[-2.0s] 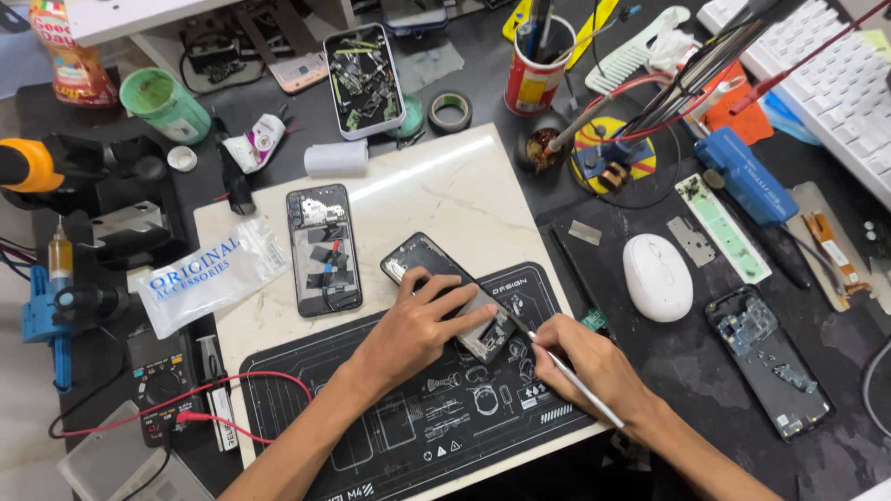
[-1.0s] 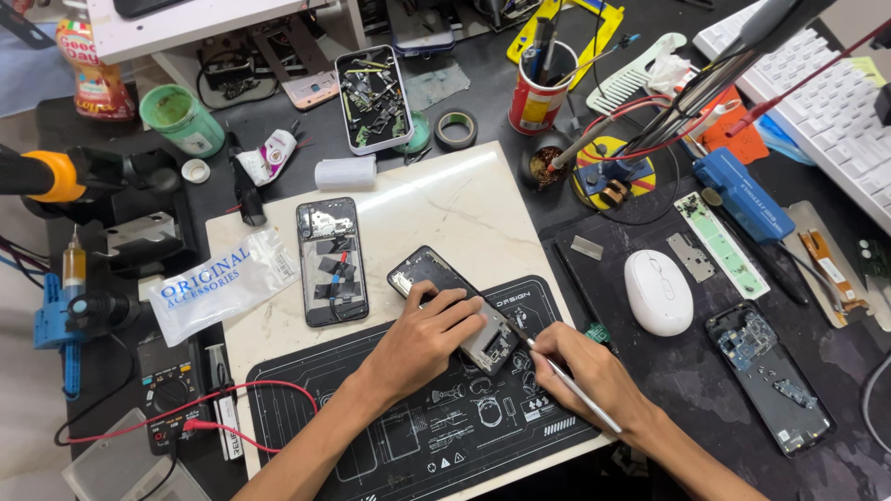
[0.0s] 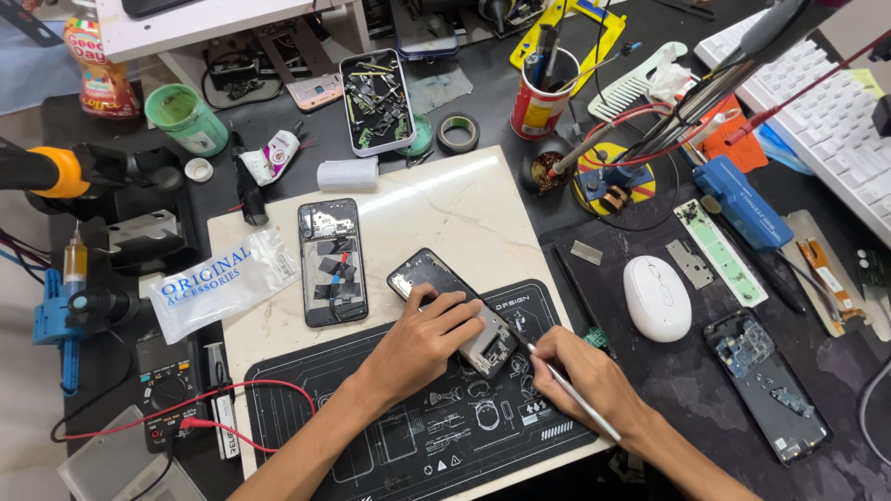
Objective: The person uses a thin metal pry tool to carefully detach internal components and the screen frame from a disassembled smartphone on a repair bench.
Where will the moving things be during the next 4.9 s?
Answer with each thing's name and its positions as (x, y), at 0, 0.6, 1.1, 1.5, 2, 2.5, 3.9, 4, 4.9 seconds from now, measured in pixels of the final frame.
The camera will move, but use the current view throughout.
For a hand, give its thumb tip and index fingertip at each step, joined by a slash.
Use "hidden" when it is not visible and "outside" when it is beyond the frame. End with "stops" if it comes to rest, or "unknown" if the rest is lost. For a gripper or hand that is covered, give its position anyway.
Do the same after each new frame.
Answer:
thin silver metal pry tool: (565, 385) (567, 384) (559, 377) (565, 383) (559, 380) (565, 386) (572, 403) (569, 400) (560, 392)
left hand: (449, 334)/(478, 323) (448, 337)/(477, 326) (448, 336)/(477, 326) (450, 345)/(484, 331) (453, 340)/(487, 332) (451, 343)/(483, 331) (468, 345)/(482, 331) (469, 344)/(483, 330) (450, 338)/(482, 330)

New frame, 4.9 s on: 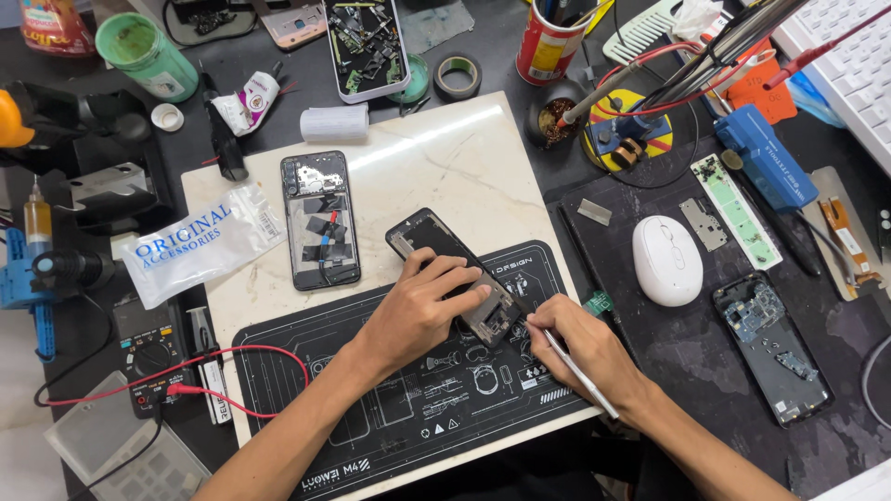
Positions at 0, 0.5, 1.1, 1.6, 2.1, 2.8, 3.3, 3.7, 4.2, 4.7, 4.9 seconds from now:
thin silver metal pry tool: (565, 358) (560, 353) (563, 344) (561, 349) (563, 351) (552, 345) (551, 345) (550, 343) (552, 341) (547, 339) (544, 337)
right hand: (531, 336)/(537, 323) (525, 330)/(530, 316) (533, 321)/(533, 309) (524, 326)/(530, 314) (526, 326)/(536, 316) (518, 325)/(523, 311) (520, 324)/(523, 310) (516, 322)/(521, 306) (515, 316)/(524, 307) (512, 319)/(516, 304) (509, 317)/(515, 302)

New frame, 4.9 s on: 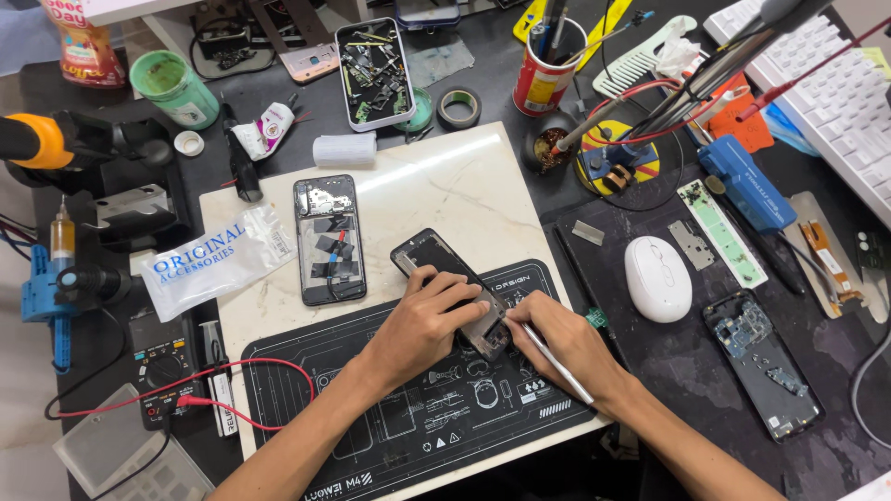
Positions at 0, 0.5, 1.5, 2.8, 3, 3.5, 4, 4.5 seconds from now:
thin silver metal pry tool: (546, 352) (547, 355) (551, 356) (561, 311) (568, 303) (551, 319) (539, 326) (546, 315)
left hand: (455, 316)/(484, 308) (456, 317)/(485, 309) (455, 313)/(485, 309) (474, 320)/(495, 306) (475, 327)/(494, 309) (476, 330)/(492, 313) (470, 323)/(490, 312) (468, 322)/(492, 313)
right hand: (511, 332)/(517, 318) (513, 333)/(521, 322) (516, 336)/(527, 325) (511, 308)/(510, 295) (508, 312)/(511, 308) (509, 292)/(516, 291) (514, 295)/(519, 294) (517, 286)/(522, 289)

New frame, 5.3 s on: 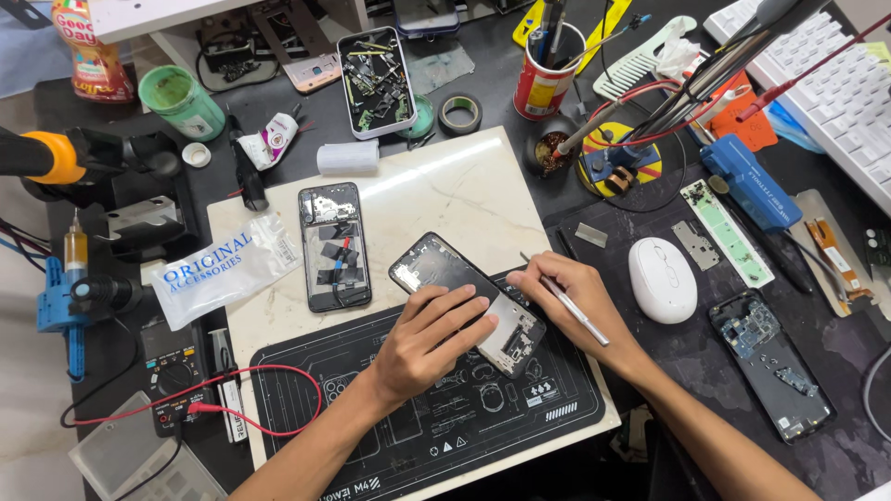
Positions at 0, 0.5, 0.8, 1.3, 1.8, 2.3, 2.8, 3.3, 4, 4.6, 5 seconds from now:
thin silver metal pry tool: (565, 299) (576, 298) (574, 305) (606, 331) (567, 386) (574, 385) (547, 357) (549, 354) (545, 349) (554, 356) (570, 351)
left hand: (476, 331)/(491, 319) (466, 327)/(487, 318) (468, 329)/(487, 318) (459, 323)/(483, 314) (457, 324)/(478, 316) (452, 326)/(475, 319) stops
right hand: (514, 278)/(534, 294) (519, 288)/(516, 295) (517, 295)/(517, 301) (568, 302)/(544, 291) (542, 372)/(546, 360) (544, 367)/(552, 357) (518, 341)/(526, 331) (516, 338)/(525, 327) (511, 334)/(519, 324) (519, 340)/(527, 329) (529, 331)/(530, 324)

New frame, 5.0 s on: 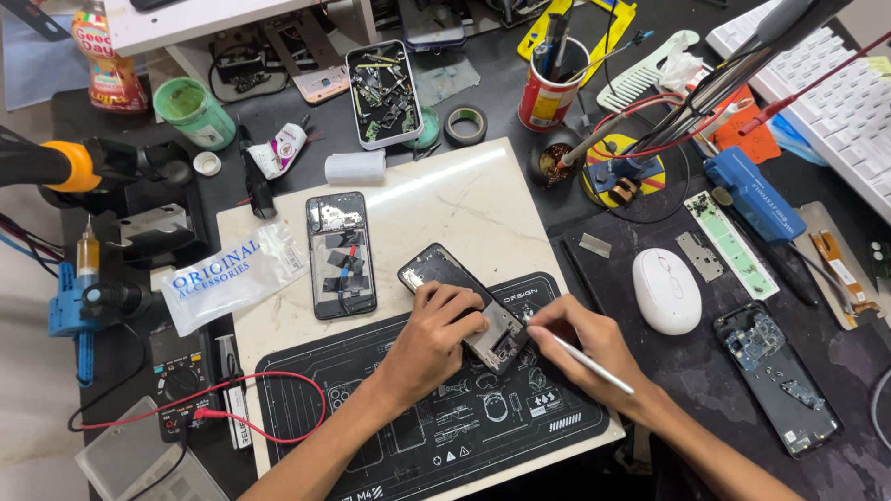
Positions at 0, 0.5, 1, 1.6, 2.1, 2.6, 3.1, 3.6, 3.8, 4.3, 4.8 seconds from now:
thin silver metal pry tool: (574, 352) (592, 374) (582, 376) (567, 367) (582, 355) (565, 358) (566, 369) (560, 365) (554, 364) (560, 364) (552, 358)
left hand: (457, 331)/(479, 327) (455, 334)/(477, 330) (456, 332)/(477, 330) (458, 333)/(477, 330) (452, 326)/(482, 307) (473, 341)/(492, 319) (468, 340)/(491, 318) stops
right hand: (533, 333)/(534, 326) (555, 350)/(562, 348) (548, 359)/(555, 351) (528, 348)/(538, 340) (542, 334)/(544, 328) (534, 343)/(538, 332) (533, 350)/(543, 344) (528, 346)/(538, 337) (525, 348)/(533, 339) (527, 344)/(537, 338) (522, 342)/(532, 332)

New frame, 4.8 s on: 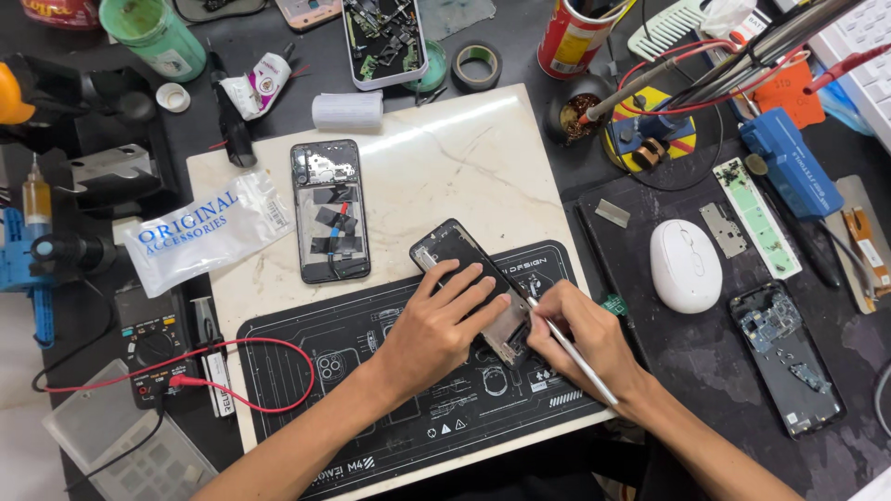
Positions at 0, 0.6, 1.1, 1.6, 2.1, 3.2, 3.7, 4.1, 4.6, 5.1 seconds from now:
thin silver metal pry tool: (564, 342) (563, 340) (562, 349) (561, 348) (568, 342) (581, 333) (577, 341) (605, 334) (582, 319) (589, 344)
right hand: (532, 323)/(544, 313) (531, 320)/(544, 315) (527, 330)/(543, 323) (530, 326)/(545, 321) (539, 324)/(550, 319) (550, 311)/(561, 307) (554, 320)/(566, 308) (572, 296)/(572, 295) (557, 297)/(550, 279) (556, 325)/(559, 314)

